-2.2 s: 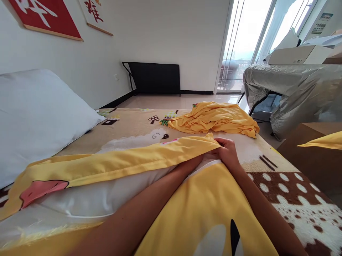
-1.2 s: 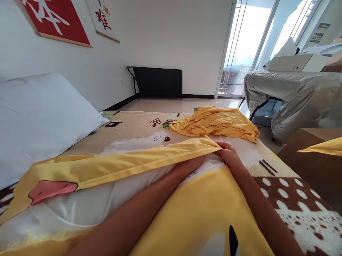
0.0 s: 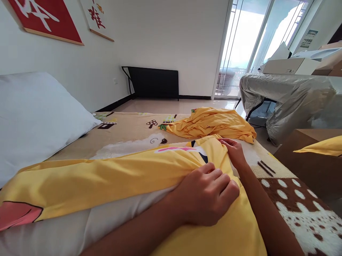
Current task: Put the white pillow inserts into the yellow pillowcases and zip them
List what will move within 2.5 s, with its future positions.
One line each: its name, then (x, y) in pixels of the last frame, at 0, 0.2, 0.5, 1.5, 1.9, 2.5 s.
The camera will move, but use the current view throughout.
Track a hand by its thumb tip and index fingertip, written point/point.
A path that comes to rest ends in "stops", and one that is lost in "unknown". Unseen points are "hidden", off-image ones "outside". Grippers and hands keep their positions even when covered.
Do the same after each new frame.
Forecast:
yellow rabbit-print pillowcase: (150, 173) (148, 173) (152, 168) (191, 194) (93, 59) (122, 190)
white pillow insert: (107, 219) (108, 218) (120, 211) outside hidden outside
left hand: (230, 191)/(227, 192) (229, 190)/(227, 190) (220, 174)/(222, 170) (252, 136)/(231, 141) unknown
right hand: (221, 141)/(219, 140) (218, 144)/(217, 143) (216, 144)/(216, 149) (254, 129)/(248, 137) (241, 179)/(219, 165) unknown

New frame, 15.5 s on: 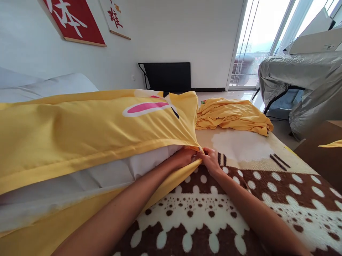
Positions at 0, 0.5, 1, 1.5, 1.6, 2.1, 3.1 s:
yellow rabbit-print pillowcase: (104, 135) (103, 135) (101, 137) (101, 137) (102, 136) (101, 137) (74, 135)
white pillow insert: (96, 181) (96, 185) (93, 186) (93, 189) (94, 189) (93, 188) (72, 181)
left hand: (198, 156)/(200, 158) (197, 153)/(201, 152) (196, 156)/(201, 156) (197, 153)/(196, 154) (198, 154)/(197, 154) (201, 152)/(197, 151) (206, 154)/(203, 156)
right hand: (199, 154)/(198, 155) (199, 152)/(199, 154) (198, 152)/(197, 154) (197, 153)/(197, 155) (196, 152)/(197, 155) (195, 153)/(195, 157) (195, 160)/(195, 154)

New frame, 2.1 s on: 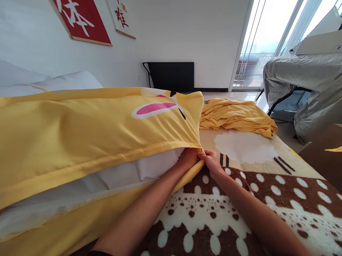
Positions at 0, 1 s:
yellow rabbit-print pillowcase: (107, 135) (82, 133)
white pillow insert: (99, 185) (81, 177)
left hand: (203, 152)/(200, 152) (209, 155)/(206, 157)
right hand: (198, 153)/(198, 157) (198, 160)/(198, 154)

